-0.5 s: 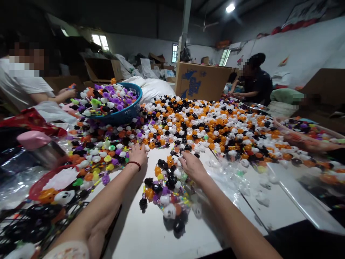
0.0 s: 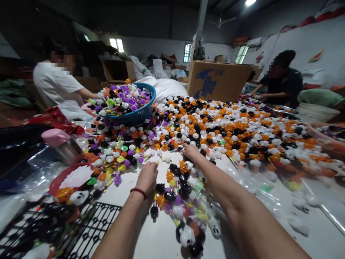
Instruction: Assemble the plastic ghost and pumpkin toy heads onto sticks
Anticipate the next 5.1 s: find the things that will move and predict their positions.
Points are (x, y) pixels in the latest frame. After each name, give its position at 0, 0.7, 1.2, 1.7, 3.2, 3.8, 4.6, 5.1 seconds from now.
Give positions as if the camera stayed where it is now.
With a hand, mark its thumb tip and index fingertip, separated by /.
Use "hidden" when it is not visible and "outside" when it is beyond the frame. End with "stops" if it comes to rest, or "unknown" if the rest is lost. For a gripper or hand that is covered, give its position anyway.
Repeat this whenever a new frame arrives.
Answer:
toy stick with black top: hidden hidden hidden hidden (201, 194) (193, 210) (217, 214) (192, 231)
left hand: (155, 169)/(157, 169) (146, 167)/(145, 163) (128, 168)/(132, 168) (139, 168)/(133, 162) (166, 188)/(172, 196) (169, 192)/(173, 206) (174, 141)/(170, 132) (172, 151)/(169, 146)
right hand: (183, 150)/(183, 147) (175, 156)/(176, 152) (169, 159)/(170, 157) unknown

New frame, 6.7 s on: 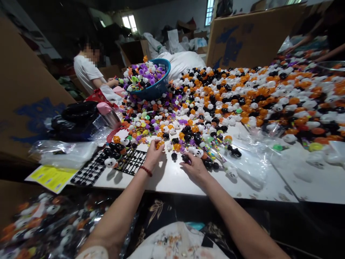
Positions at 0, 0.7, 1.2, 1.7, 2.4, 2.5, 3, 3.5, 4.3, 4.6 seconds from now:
toy stick with black top: (186, 158) (179, 174) (169, 182) (165, 175) hidden hidden hidden hidden hidden hidden
orange pumpkin head: (159, 145) (169, 174) (166, 180) (163, 174) hidden hidden hidden hidden hidden hidden
yellow stick with black top: hidden hidden hidden hidden hidden hidden (166, 151) (171, 153) (172, 162) (172, 164)
white ghost head: hidden hidden hidden hidden hidden hidden hidden (158, 143) (162, 167) (164, 171)
left hand: (164, 145)/(162, 142) (169, 167)/(170, 172) (165, 172)/(164, 182) (160, 165)/(160, 174) (145, 152)/(146, 154) (144, 149)/(144, 151) (159, 143)/(162, 138) (161, 143)/(161, 139) (160, 159)/(165, 166) (161, 161)/(165, 168)
right hand: (182, 163)/(181, 154) (179, 178)/(175, 170) (167, 183)/(171, 185) (165, 176)/(168, 178) (150, 153)/(153, 153) (149, 150)/(150, 150) (168, 154)/(166, 148) (169, 155)/(169, 150) (168, 163)/(168, 160) (165, 167)/(167, 163)

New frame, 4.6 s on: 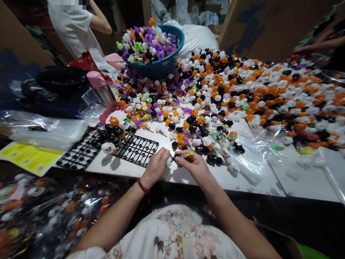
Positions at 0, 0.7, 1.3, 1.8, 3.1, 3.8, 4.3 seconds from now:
yellow stick with black top: (182, 156) (182, 158) (175, 162) hidden hidden hidden hidden
white ghost head: (169, 161) (172, 160) (172, 165) (176, 163) hidden hidden hidden
black toy head: hidden hidden hidden hidden (170, 131) (174, 148) (173, 154)
toy stick with white top: hidden hidden hidden hidden (187, 138) (181, 148) (177, 155)
left hand: (168, 151)/(170, 159) (172, 149)/(169, 158) (170, 150)/(172, 161) (160, 136)/(162, 133) (172, 127)/(174, 127) (175, 141)/(177, 147) (172, 144)/(174, 152)
right hand: (176, 159)/(176, 154) (179, 158)/(177, 158) (175, 166)/(177, 168) (180, 146)/(178, 139) (189, 141)/(184, 137) (184, 150)/(179, 149) (177, 157)/(173, 157)

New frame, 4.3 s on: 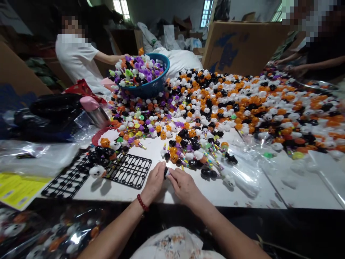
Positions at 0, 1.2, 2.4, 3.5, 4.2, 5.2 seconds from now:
orange pumpkin head: hidden (134, 171) (157, 174) (163, 181) hidden hidden
left hand: (164, 162)/(167, 170) (135, 165)/(133, 163) (157, 171)/(157, 168) (168, 177)/(167, 182) (162, 152)/(163, 147) (173, 137)/(176, 132)
right hand: (169, 176)/(166, 176) (138, 148)/(137, 145) (172, 180)/(168, 178) (172, 184)/(169, 186) (190, 148)/(187, 139) (183, 153)/(180, 150)

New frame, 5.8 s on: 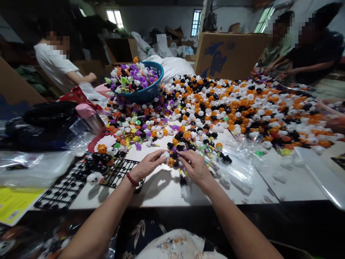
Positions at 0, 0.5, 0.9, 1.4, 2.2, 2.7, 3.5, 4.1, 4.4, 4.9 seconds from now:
white ghost head: (165, 156) (169, 166) (173, 158) hidden hidden hidden hidden hidden hidden hidden
toy stick with dark top: (176, 155) (175, 166) (180, 157) hidden hidden hidden hidden hidden hidden hidden
white ghost head: hidden hidden hidden hidden (164, 143) (167, 157) hidden hidden hidden hidden
toy stick with purple top: hidden hidden hidden hidden hidden hidden (149, 134) (150, 141) (150, 150) (148, 158)
left hand: (168, 158)/(171, 153) (168, 158)/(169, 165) (167, 153)/(169, 159) (164, 152)/(164, 153) (164, 136)/(163, 141) (167, 148)/(167, 156) (158, 138)/(157, 137) (158, 143)/(154, 141) (150, 145)/(149, 147) (142, 148)/(149, 155)
right hand: (181, 157)/(176, 154) (177, 167)/(174, 166) (184, 159)/(181, 156) (177, 159)/(171, 150) (181, 158)/(177, 157) (177, 164)/(175, 160) (194, 149)/(194, 142) (178, 159)/(173, 156) (167, 159)/(164, 157) (158, 165)/(152, 158)

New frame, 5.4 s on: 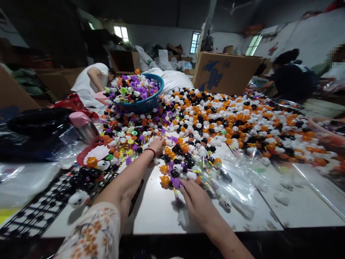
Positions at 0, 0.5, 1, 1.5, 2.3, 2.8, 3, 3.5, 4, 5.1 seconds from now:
toy stick with purple top: (176, 183) (180, 173) (177, 183) (178, 191) hidden hidden hidden hidden hidden hidden
orange pumpkin head: hidden (160, 162) (167, 181) (171, 188) (167, 180) hidden hidden hidden hidden hidden
toy stick with white top: hidden hidden hidden hidden (180, 168) (190, 173) (191, 174) (174, 179) (175, 188) hidden
orange pumpkin head: hidden hidden hidden hidden hidden hidden hidden (160, 179) (166, 189) hidden
left hand: (165, 146)/(167, 141) (159, 159)/(158, 162) (166, 177)/(167, 180) (172, 182)/(170, 191) (169, 164)/(169, 165) (175, 149)/(169, 149) (171, 145)/(168, 147) (161, 169)/(163, 175) (169, 177)/(167, 185) (161, 160)/(161, 162)
right hand: (183, 189)/(176, 183) (187, 177)/(182, 171) (184, 186)/(179, 179) (178, 191)/(173, 191) (180, 176)/(182, 161) (190, 176)/(189, 168) (193, 178)/(190, 169) (181, 182)/(175, 176) (178, 191)/(173, 187) (192, 188)/(189, 177)

